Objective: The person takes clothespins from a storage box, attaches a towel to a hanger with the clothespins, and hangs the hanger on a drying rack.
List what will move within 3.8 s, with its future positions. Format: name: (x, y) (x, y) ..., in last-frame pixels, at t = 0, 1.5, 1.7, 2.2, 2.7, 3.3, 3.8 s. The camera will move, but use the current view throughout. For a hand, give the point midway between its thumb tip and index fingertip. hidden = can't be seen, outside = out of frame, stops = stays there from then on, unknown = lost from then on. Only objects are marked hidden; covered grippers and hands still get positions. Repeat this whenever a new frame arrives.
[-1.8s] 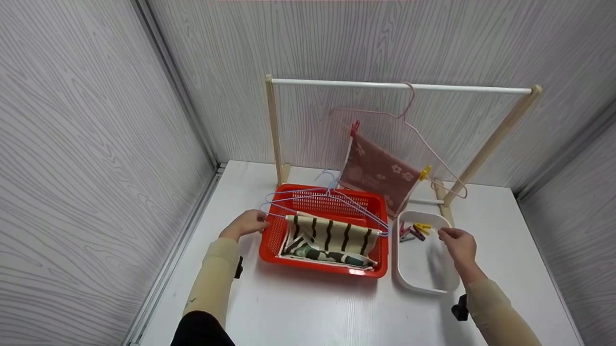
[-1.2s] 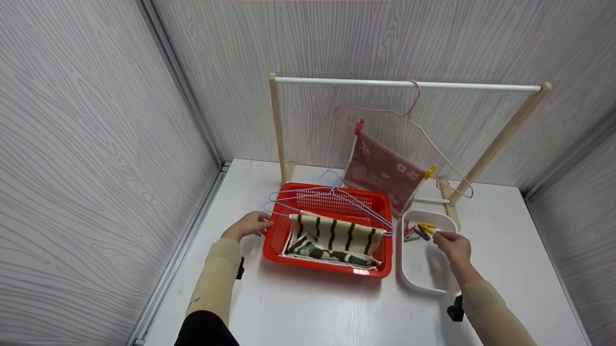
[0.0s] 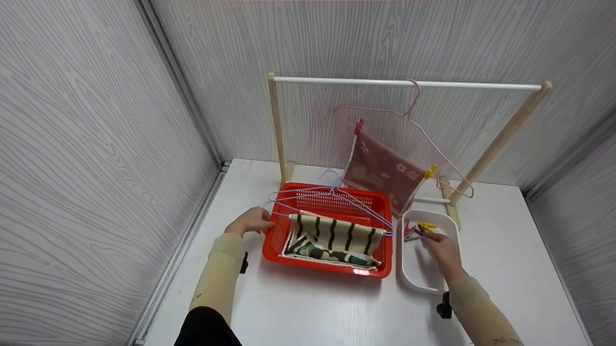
right hand: (418, 232) (414, 233) (414, 235) (411, 238) (410, 239) stops

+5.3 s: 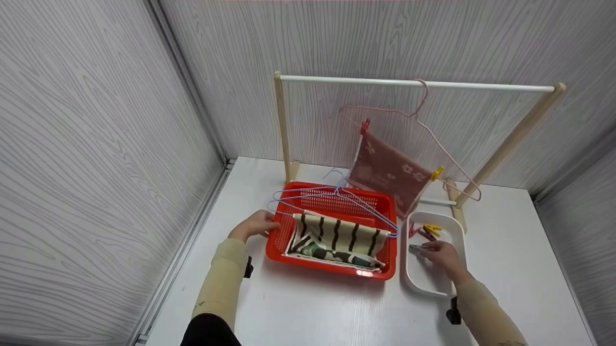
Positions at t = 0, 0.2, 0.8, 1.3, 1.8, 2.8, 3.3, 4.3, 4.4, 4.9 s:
left hand: (274, 218) (274, 218) (276, 220) (275, 219) (275, 219) (274, 218) (274, 219) (273, 219) (272, 220) (261, 210)

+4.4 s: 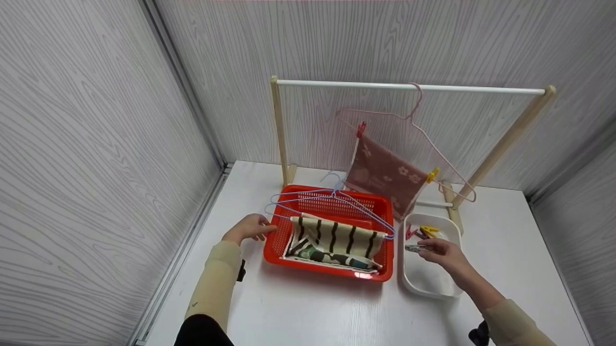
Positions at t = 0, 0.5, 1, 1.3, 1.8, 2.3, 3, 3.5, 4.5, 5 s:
left hand: (270, 223) (259, 213) (264, 200) (268, 199) (269, 200) (275, 209) (283, 222) (282, 216) (278, 211) (278, 208)

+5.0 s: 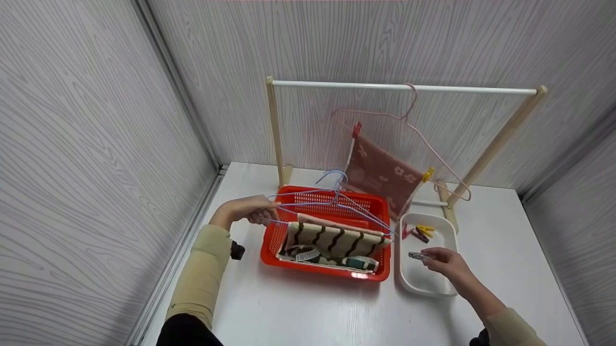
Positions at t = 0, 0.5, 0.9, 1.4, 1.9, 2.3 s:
blue wire hanger: (335, 211) (334, 202) (338, 199) (343, 193) (346, 182) (349, 182)
cream towel with dark wavy stripes: (333, 246) (338, 240) (342, 239) (348, 233) (356, 229) (360, 229)
left hand: (275, 210) (270, 201) (272, 198) (277, 190) (280, 184) (284, 185)

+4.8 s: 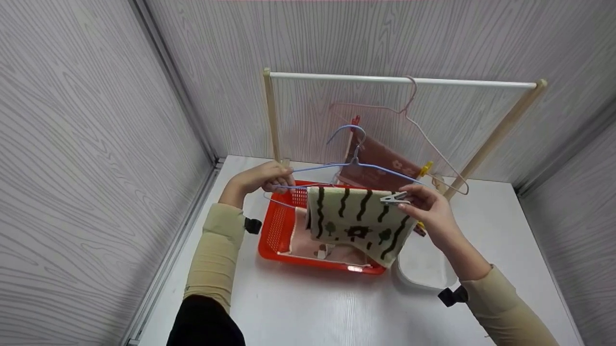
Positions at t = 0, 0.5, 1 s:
gray clothespin: (394, 199) (380, 199) (370, 194)
right hand: (394, 194) (379, 192) (368, 186)

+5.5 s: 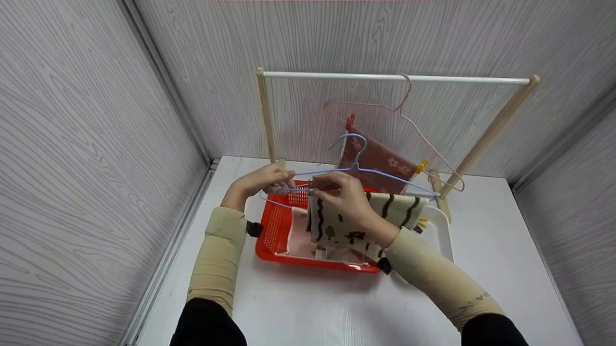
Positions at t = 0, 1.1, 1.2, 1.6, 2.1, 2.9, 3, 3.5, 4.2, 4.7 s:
right hand: (309, 181) (322, 193) (324, 195) (332, 201) (344, 209) (362, 217) (365, 218) (375, 221) (390, 221) (403, 220)

